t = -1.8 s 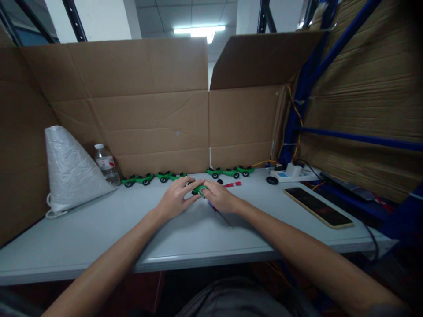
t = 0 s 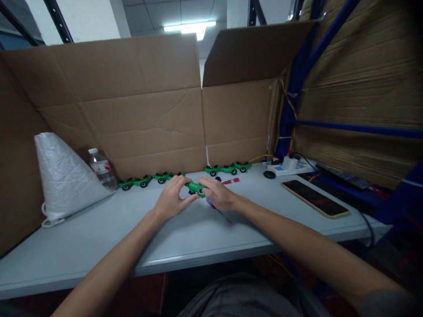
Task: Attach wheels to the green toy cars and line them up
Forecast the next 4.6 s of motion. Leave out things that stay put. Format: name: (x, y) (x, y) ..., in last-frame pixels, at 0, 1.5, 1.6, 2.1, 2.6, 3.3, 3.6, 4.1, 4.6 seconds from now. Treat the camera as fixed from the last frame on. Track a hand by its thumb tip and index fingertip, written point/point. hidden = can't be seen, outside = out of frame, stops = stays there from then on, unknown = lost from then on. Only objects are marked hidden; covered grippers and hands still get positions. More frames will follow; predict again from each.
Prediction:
green toy car: (194, 188) (193, 187) (191, 186) (186, 182) (183, 179) (177, 179) (176, 180) (180, 185) (180, 185)
left hand: (197, 195)/(194, 185) (194, 195)/(190, 185) (193, 194)/(188, 184) (189, 188)/(183, 180) (186, 184)/(180, 177) (184, 182)/(176, 179) (182, 177)/(175, 179) (182, 176)/(184, 184) (186, 180)/(183, 182)
right hand: (202, 190)/(201, 193) (206, 191)/(195, 186) (209, 187)/(199, 183) (214, 176)/(215, 177) (217, 180)/(218, 177) (220, 180)/(215, 175) (219, 180)/(214, 177) (217, 178)/(216, 177) (211, 181)/(212, 178)

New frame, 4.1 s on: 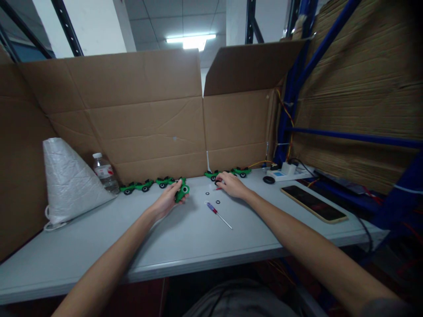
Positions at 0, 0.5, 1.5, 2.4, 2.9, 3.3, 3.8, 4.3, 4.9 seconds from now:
green toy car: (181, 189) (182, 190) (188, 196) (185, 193) (184, 191) (185, 191) stops
small black toy wheel: (217, 181) (213, 183) (198, 194) (196, 191) (194, 190) (195, 191) (195, 191) (196, 192) (199, 195)
left hand: (184, 180)/(185, 188) (187, 185)/(184, 187) (197, 194)/(192, 193) (195, 192)/(189, 189) (194, 191)/(191, 187) (195, 192)/(192, 189) (195, 192)/(191, 188) (195, 194)/(192, 189) (197, 197)/(195, 194)
right hand: (218, 183)/(217, 182) (212, 185)/(213, 183) (195, 203)/(198, 194) (199, 197)/(196, 190) (197, 199)/(195, 189) (197, 197)/(195, 191) (196, 199)/(196, 195) (197, 196)/(201, 201) (199, 189)/(199, 194)

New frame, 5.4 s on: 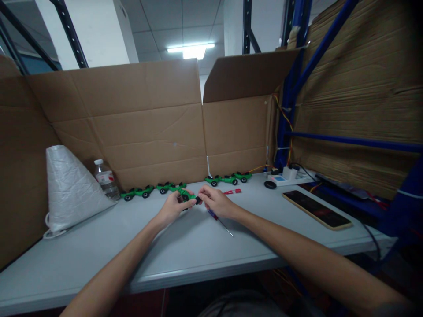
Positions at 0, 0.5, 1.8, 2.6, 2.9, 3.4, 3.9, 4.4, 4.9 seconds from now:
right hand: (199, 196)/(200, 199) (198, 201)/(195, 195) (196, 201)/(195, 199) (197, 198)/(198, 201) (198, 194)/(199, 195) (197, 199)/(198, 203) (196, 204)/(197, 199) stops

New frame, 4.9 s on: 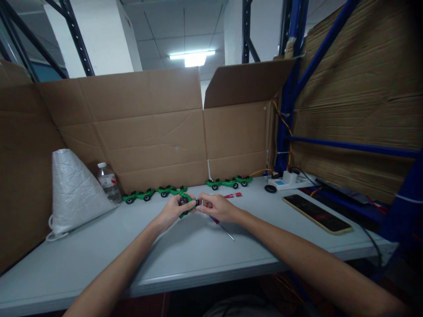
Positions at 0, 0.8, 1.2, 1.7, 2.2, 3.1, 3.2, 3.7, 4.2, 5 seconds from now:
right hand: (197, 210)/(199, 208) (196, 202)/(199, 208) (199, 214)/(200, 209) (196, 202)/(201, 212) (196, 204)/(201, 212) (197, 204)/(200, 212) (200, 202)/(201, 207) (210, 209)/(206, 211) (210, 211)/(207, 213) (201, 199)/(203, 199)

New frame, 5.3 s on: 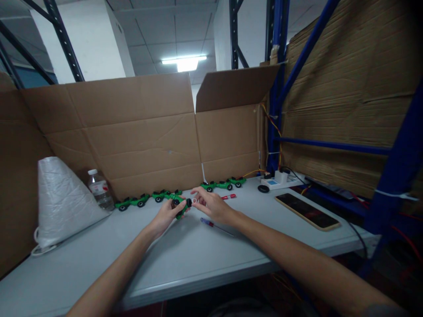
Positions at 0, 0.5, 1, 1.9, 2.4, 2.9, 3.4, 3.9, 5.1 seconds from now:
small black toy wheel: (189, 203) (188, 205) (189, 205) (187, 209) (189, 213) stops
small silver fastener: (194, 201) (191, 203) (189, 204) (187, 209) hidden hidden hidden hidden hidden
left hand: (187, 201)/(187, 201) (186, 202)/(188, 207) (186, 202)/(189, 212) (186, 202)/(188, 214) (188, 203)/(186, 213) (190, 203)/(188, 212) (190, 205)/(190, 217) stops
right hand: (194, 206)/(192, 199) (192, 207)/(189, 203) (190, 209)/(188, 203) (189, 210)/(188, 206) (188, 214)/(189, 207) (189, 214)/(191, 208) (188, 216)/(191, 209) (188, 219)/(194, 212) (190, 217)/(196, 217)

